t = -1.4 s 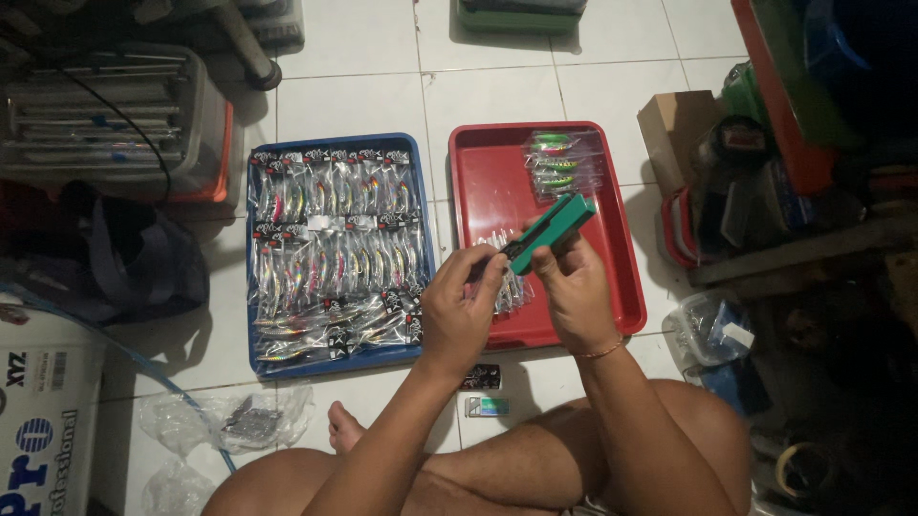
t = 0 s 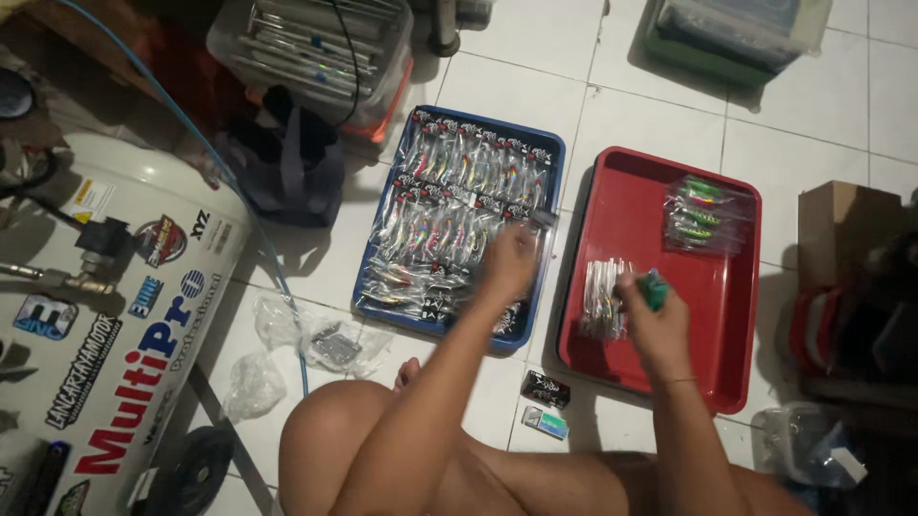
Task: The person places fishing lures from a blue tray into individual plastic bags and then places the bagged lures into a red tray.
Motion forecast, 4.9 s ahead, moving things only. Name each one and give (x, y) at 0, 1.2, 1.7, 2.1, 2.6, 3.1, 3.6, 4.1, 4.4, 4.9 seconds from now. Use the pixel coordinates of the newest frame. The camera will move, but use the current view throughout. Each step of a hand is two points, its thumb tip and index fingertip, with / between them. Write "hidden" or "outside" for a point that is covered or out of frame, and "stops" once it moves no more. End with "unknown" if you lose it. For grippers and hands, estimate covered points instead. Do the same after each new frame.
green stapler: (653, 291) (607, 323) (639, 304) (686, 315) (783, 323) (746, 325) (740, 326) (741, 324) (743, 312) (774, 280)
lure in clear bag: hidden hidden (607, 309) (635, 300) (643, 316) (647, 333) (651, 336) (651, 337) (647, 329) (646, 319)
black header card: hidden hidden hidden hidden (725, 298) (684, 304) (685, 303) (686, 303) (684, 293) (686, 288)
left hand: (534, 244)/(535, 241) (576, 291)/(571, 269) (578, 290)/(571, 271) (645, 283)/(642, 282) (665, 313)/(673, 298) (673, 328)/(676, 322) (681, 315)/(682, 316) (677, 308)/(677, 305) (664, 294)/(662, 288) (663, 287)/(666, 284)
right hand: (625, 280)/(626, 284) (589, 337)/(593, 327) (607, 311)/(622, 316) (653, 311)/(661, 285) (729, 303)/(740, 288) (693, 306)/(702, 295) (687, 310)/(697, 296) (689, 307)/(696, 295) (793, 292)/(745, 272) (787, 295)/(746, 256)

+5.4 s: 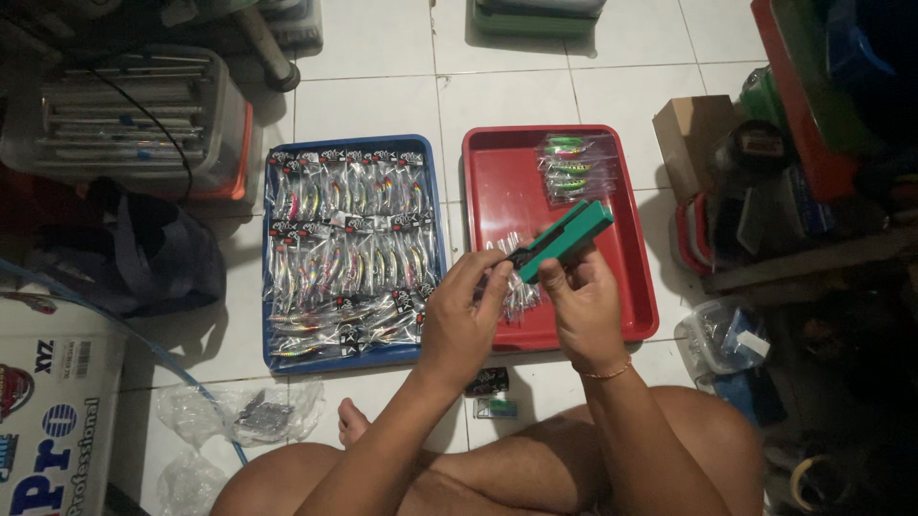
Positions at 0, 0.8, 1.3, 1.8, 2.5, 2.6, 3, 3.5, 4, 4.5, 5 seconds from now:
green stapler: (562, 239) (563, 258) (479, 360) (470, 379) (534, 282) (540, 279) (622, 257) (611, 285) (606, 289) (607, 273) (609, 274)
lure in clear bag: (495, 291) (494, 306) (404, 262) (411, 259) hidden hidden hidden hidden hidden hidden hidden
black header card: (518, 258) (501, 252) (401, 228) (407, 225) hidden hidden hidden hidden hidden hidden hidden
lure in clear bag: hidden hidden hidden hidden (503, 287) (504, 283) (504, 298) (527, 305) (531, 314) (521, 315) (522, 316)
black header card: hidden hidden hidden hidden hidden (518, 281) (587, 247) (568, 286) (568, 292) (543, 268) (544, 269)
left hand: (503, 264)/(509, 258) (499, 281)/(490, 258) (405, 250)/(385, 221) (414, 252)/(398, 228) (490, 273)/(484, 260) (499, 274)/(487, 256) (528, 276)/(520, 266) (561, 305)/(557, 296) (557, 308)/(564, 305) (531, 277)/(534, 281) (534, 279)/(539, 286)
right hand: (544, 266)/(554, 229) (520, 249)/(532, 246) (487, 368)/(475, 350) (493, 375)/(486, 376) (510, 289)/(524, 290) (512, 283)/(525, 290) (569, 252)/(586, 245) (567, 289)/(572, 275) (566, 299)/(561, 292) (557, 277)/(562, 262) (559, 275)/(563, 262)

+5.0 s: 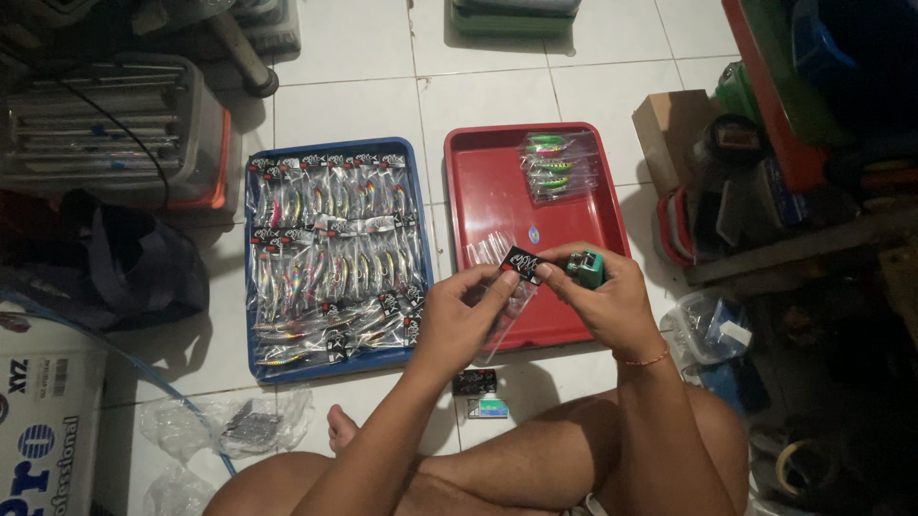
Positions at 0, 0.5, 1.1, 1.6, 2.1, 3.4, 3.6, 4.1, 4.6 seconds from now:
green stapler: (585, 268) (588, 253) (568, 231) (551, 239) (568, 249) (546, 267) (513, 281) (500, 305) (488, 329)
lure in clear bag: (502, 312) (496, 303) (489, 293) (482, 291) (461, 281) hidden hidden hidden hidden
black header card: (522, 265) (511, 254) (512, 257) (509, 259) (463, 234) hidden hidden hidden hidden
lure in clear bag: hidden hidden hidden hidden hidden (500, 280) (493, 267) (461, 268) (467, 276)
left hand: (512, 275)/(517, 282) (492, 264)/(495, 256) (494, 265)/(497, 258) (502, 269)/(502, 260) (448, 255)/(446, 238) (476, 263)/(470, 244) (498, 255)/(496, 245) (461, 237)/(458, 210) (478, 242)/(474, 235)
right hand: (536, 270)/(540, 258) (615, 230)/(577, 219) (556, 251)/(555, 216) (535, 263)/(537, 233) (542, 237)/(547, 234) (514, 270)/(532, 267) (474, 298)/(488, 281) (472, 369)/(471, 369) (481, 353)/(483, 329)

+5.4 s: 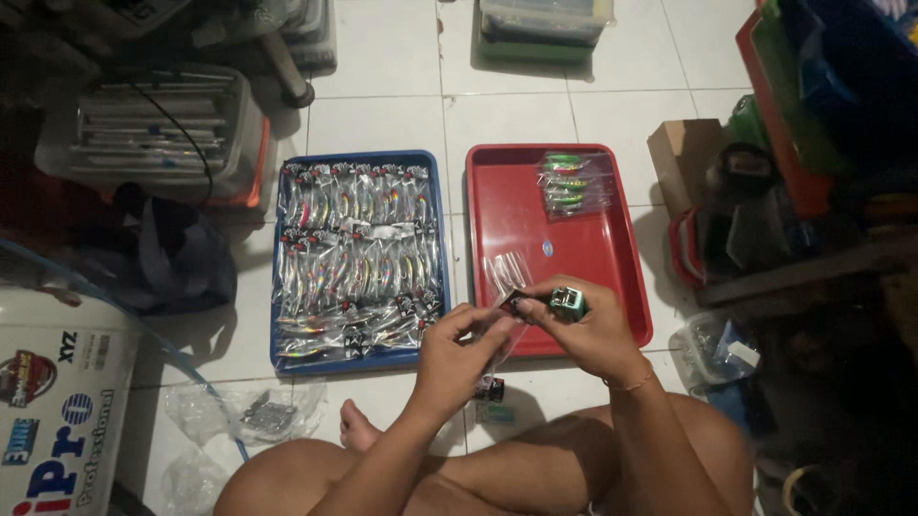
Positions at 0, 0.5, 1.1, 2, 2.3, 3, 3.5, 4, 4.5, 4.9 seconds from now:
green stapler: (568, 302) (562, 308) (560, 299) (572, 272) (557, 260) (530, 279) (550, 272) (542, 299) (509, 309) (470, 386)
lure in clear bag: (492, 337) (493, 346) (490, 343) (488, 338) (482, 336) (483, 333) (483, 334) (485, 341) (296, 330) hidden
black header card: (514, 302) (512, 309) (499, 300) (500, 298) (492, 294) (495, 298) (496, 296) (496, 293) hidden hidden
left hand: (509, 322)/(504, 312) (513, 330)/(510, 327) (490, 309)/(499, 313) (485, 309)/(480, 301) (477, 305)/(477, 301) (489, 308)/(490, 305) (476, 304)/(477, 300) (481, 298)/(474, 292) (347, 335)/(343, 313) (325, 326)/(326, 306)
right hand: (521, 306)/(520, 292) (514, 313)/(513, 295) (515, 305)/(518, 293) (603, 251)/(554, 247) (559, 272)/(535, 244) (509, 299)/(514, 274) (520, 280)/(531, 260) (516, 277)/(522, 285) (474, 316)/(488, 322) (482, 403)/(485, 389)

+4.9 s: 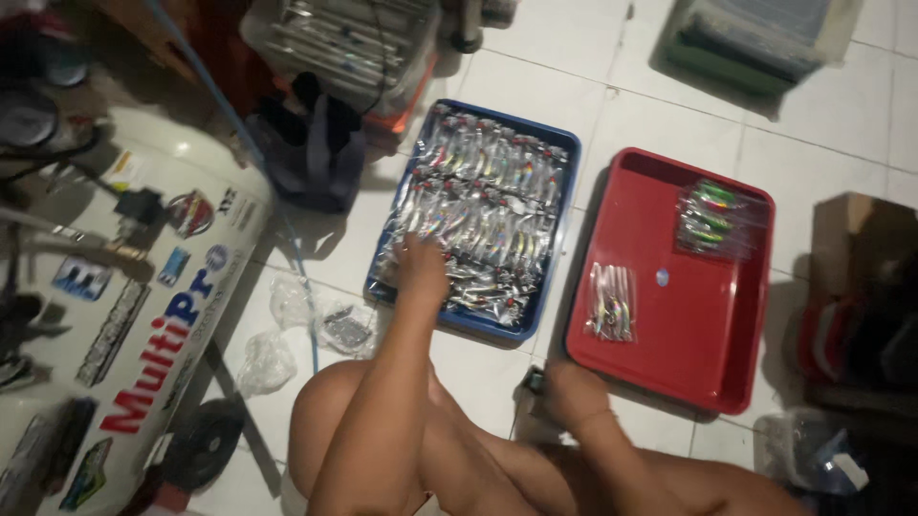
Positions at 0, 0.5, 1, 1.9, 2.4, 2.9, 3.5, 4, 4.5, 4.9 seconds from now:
green stapler: (536, 378) (632, 321) (640, 318) (666, 325) (719, 328) (712, 334) (695, 335) (693, 329) (697, 326) (713, 320)
lure in clear bag: hidden hidden (626, 309) (621, 321) (610, 333) (609, 331) (613, 347) (610, 339) stops
black header card: hidden hidden hidden hidden (674, 301) (660, 307) (642, 313) (636, 303) stops
left hand: (430, 269)/(437, 250) (481, 257)/(462, 258) (567, 310)/(549, 309) (635, 307)/(628, 284) (643, 320)/(632, 313) (638, 321)/(630, 314) (640, 332)/(630, 332) (626, 304)/(628, 310) (624, 303)/(620, 299) (610, 298)/(610, 295)
right hand: (544, 399)/(551, 387) (617, 334)/(623, 323) (630, 326)/(646, 321) (617, 321)/(631, 313) (673, 307)/(682, 296) (667, 316)/(672, 304) (656, 319)/(659, 309) (650, 314)/(654, 304) (663, 308)/(673, 286) (771, 308)/(709, 281)

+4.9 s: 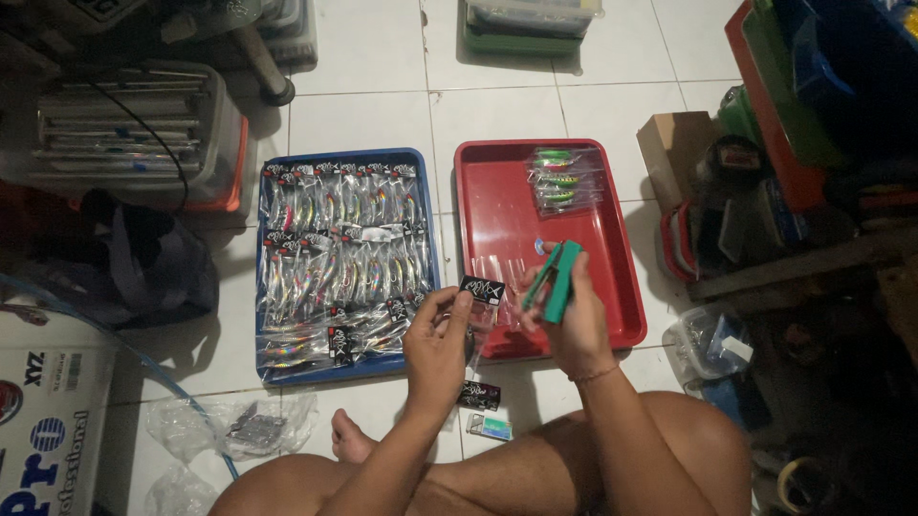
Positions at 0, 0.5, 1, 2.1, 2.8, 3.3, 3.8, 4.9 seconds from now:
green stapler: (555, 281) (526, 276) (517, 279) (464, 390) (546, 285) (549, 286) (550, 288) (574, 290)
lure in clear bag: (475, 335) (470, 330) (466, 328) (287, 343) hidden hidden hidden hidden
lure in clear bag: hidden hidden hidden (516, 295) (522, 293) (530, 296) (476, 311) (491, 338)
left hand: (461, 299)/(464, 295) (483, 304)/(481, 298) (480, 305)/(480, 300) (307, 330)/(298, 280) (420, 293)/(403, 265) (471, 315)/(463, 295) (477, 293)/(479, 285) (506, 321)/(504, 311)
right hand: (590, 253)/(542, 247) (514, 302)/(515, 268) (501, 304)/(504, 282) (488, 383)/(482, 383) (525, 293)/(537, 291) (530, 300)/(543, 298) (515, 303)/(531, 259) (528, 296)/(533, 279)

